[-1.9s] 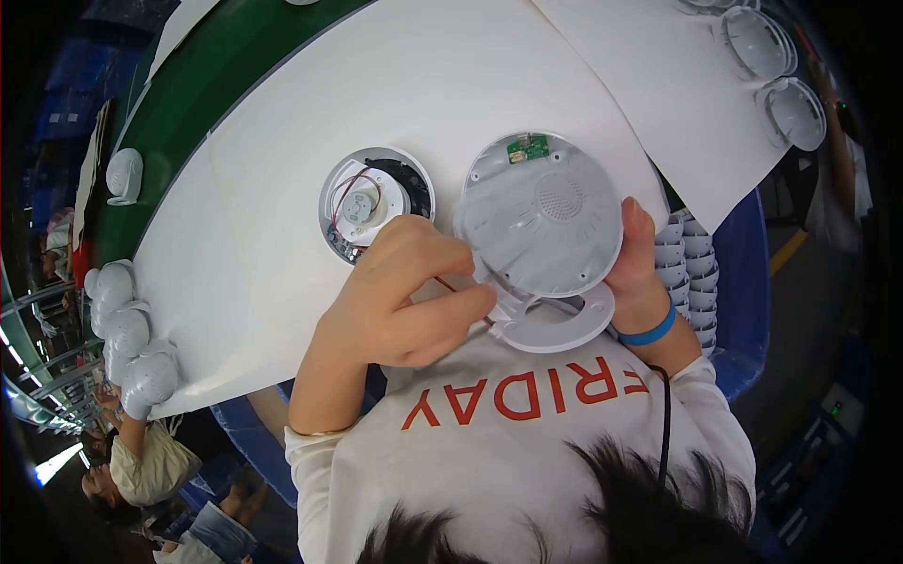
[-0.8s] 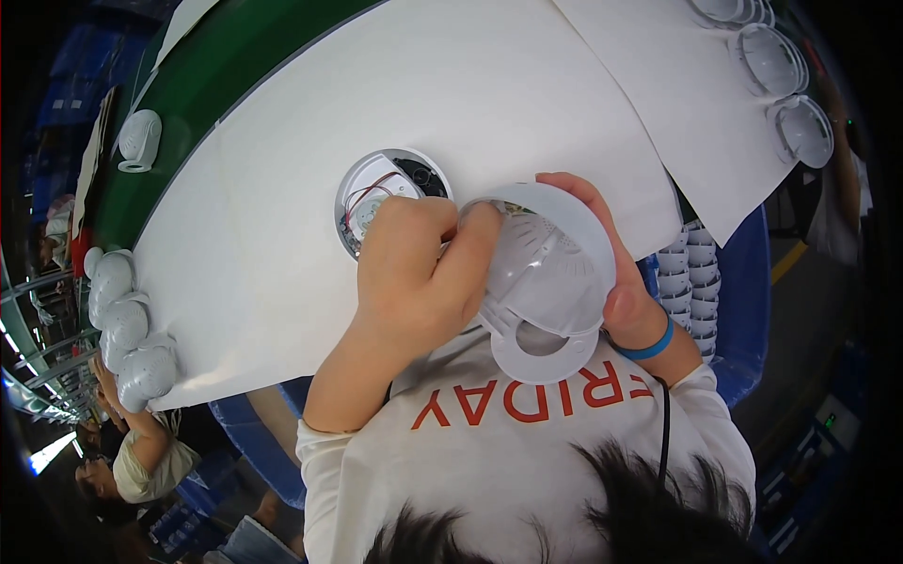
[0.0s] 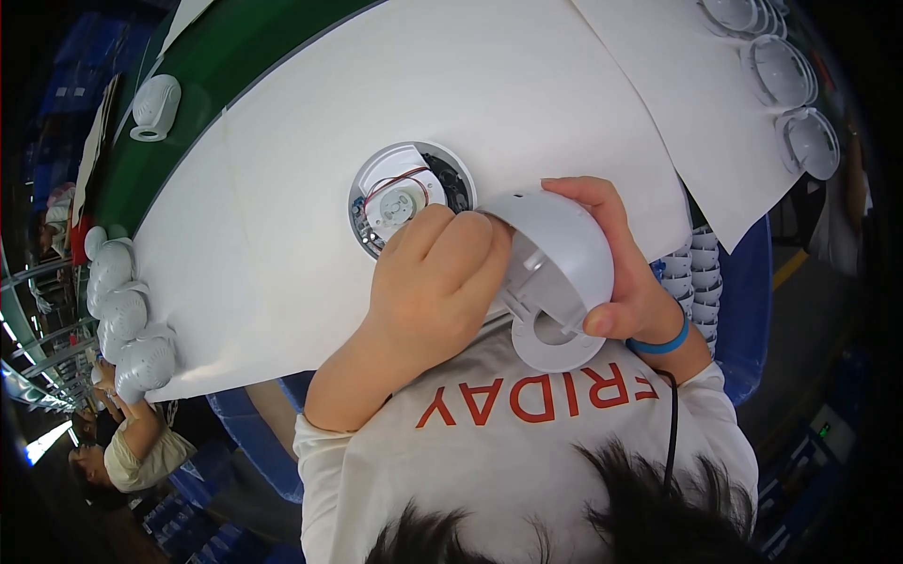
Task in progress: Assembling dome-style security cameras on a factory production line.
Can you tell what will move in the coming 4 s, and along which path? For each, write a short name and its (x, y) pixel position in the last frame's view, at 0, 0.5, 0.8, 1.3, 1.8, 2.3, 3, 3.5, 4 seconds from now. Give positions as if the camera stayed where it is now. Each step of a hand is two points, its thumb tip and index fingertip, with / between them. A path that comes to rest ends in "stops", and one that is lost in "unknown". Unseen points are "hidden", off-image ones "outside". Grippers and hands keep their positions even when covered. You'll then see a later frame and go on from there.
white dome rear shell with ring stand: (553, 262) (555, 274) (566, 260) (585, 224) (608, 205) (552, 225) (534, 233) (541, 229) (548, 225)
round camera front half with black face and electronics: (411, 195) (411, 195) (411, 195) (409, 204) (393, 191) (437, 203) (458, 201) (449, 205) (466, 201)
left hand: (482, 268)/(493, 227) (488, 242)/(500, 228) (465, 273)/(454, 243) (364, 238)/(362, 188) (381, 251)/(360, 196) (412, 269)/(360, 219) (435, 266)/(386, 218) (428, 269)/(373, 218) (455, 274)/(404, 223)
right hand: (592, 330)/(550, 177) (600, 352)/(540, 184) (647, 329)/(540, 192) (683, 220)/(584, 183) (701, 187)/(600, 151) (521, 312)/(579, 141) (485, 342)/(580, 168) unknown

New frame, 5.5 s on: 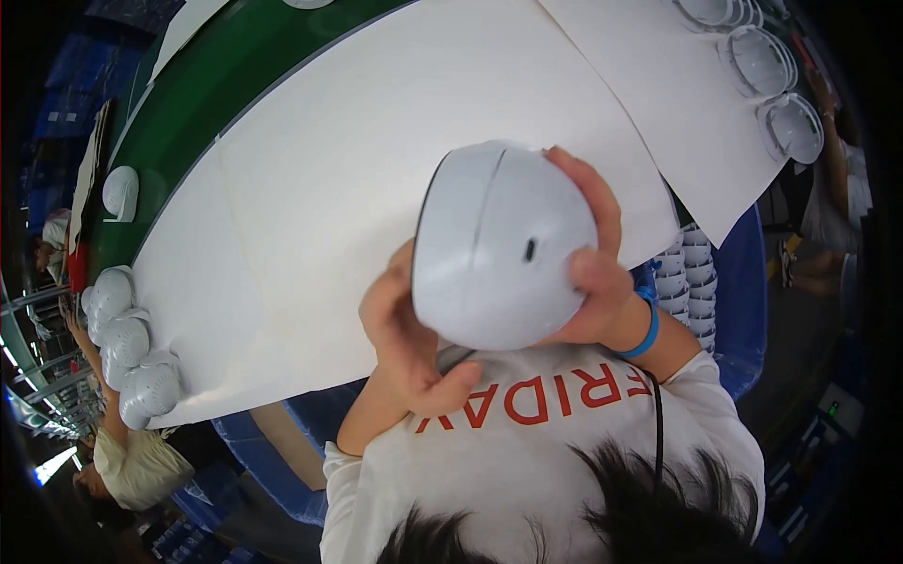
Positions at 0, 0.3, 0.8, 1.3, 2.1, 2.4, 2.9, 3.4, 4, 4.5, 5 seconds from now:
white dome rear shell with ring stand: (529, 251) (501, 253) (480, 201) outside outside outside outside outside outside outside outside
round camera front half with black face and electronics: (451, 233) (428, 228) hidden hidden hidden hidden hidden hidden hidden hidden outside
stack of white dome shells: (717, 10) (717, 10) (717, 10) (717, 10) (717, 10) (704, 3) (696, 43) (693, 51) stops
left hand: (485, 336)/(405, 234) (531, 365)/(397, 219) (495, 294)/(390, 137) outside (256, 19)/(254, 24) (198, 219)/(191, 203) (372, 157)/(371, 117) (251, 294)/(240, 271) outside outside unknown
right hand: (493, 334)/(565, 247) (481, 325)/(515, 288) (497, 307)/(526, 117) (805, 179)/(804, 142) unknown

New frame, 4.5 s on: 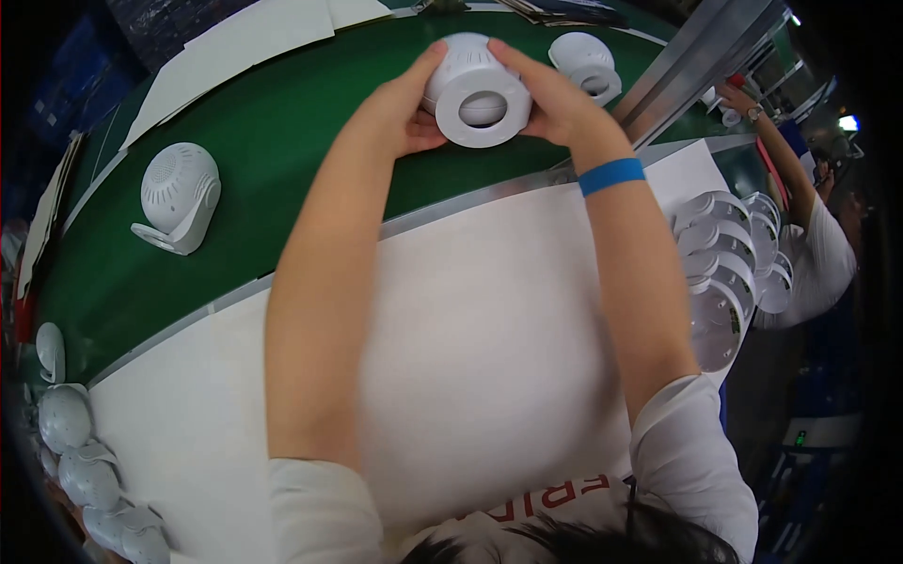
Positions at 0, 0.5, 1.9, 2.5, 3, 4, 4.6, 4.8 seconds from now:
white dome rear shell with ring stand: (477, 89) (539, 35) (578, 49) (484, 52) (503, 65) outside (283, 107) (311, 107)
round camera front half with black face and electronics: hidden outside outside (415, 18) outside outside hidden hidden
left hand: (443, 40)/(441, 90) outside (597, 213)/outside (496, 1)/outside (493, 66)/(471, 57) outside (246, 83)/(263, 102) (280, 84)/(292, 104)
right hand: (496, 40)/(484, 63) (628, 10)/outside (640, 40)/outside (505, 111)/outside (511, 88)/(489, 32) unknown

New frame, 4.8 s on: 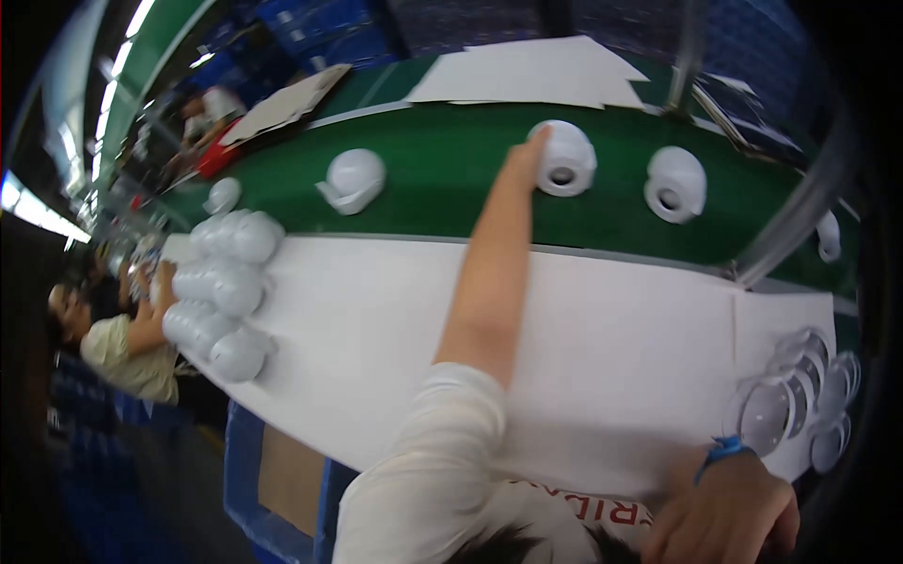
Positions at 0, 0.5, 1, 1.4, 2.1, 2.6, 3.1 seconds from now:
white dome rear shell with ring stand: (563, 157) (642, 230) stops
left hand: (545, 129)/(544, 145) (230, 248)/(267, 238) outside (299, 491)/(213, 460) (213, 462)/(160, 482) (200, 343)/(160, 359) (371, 392)/(336, 367)

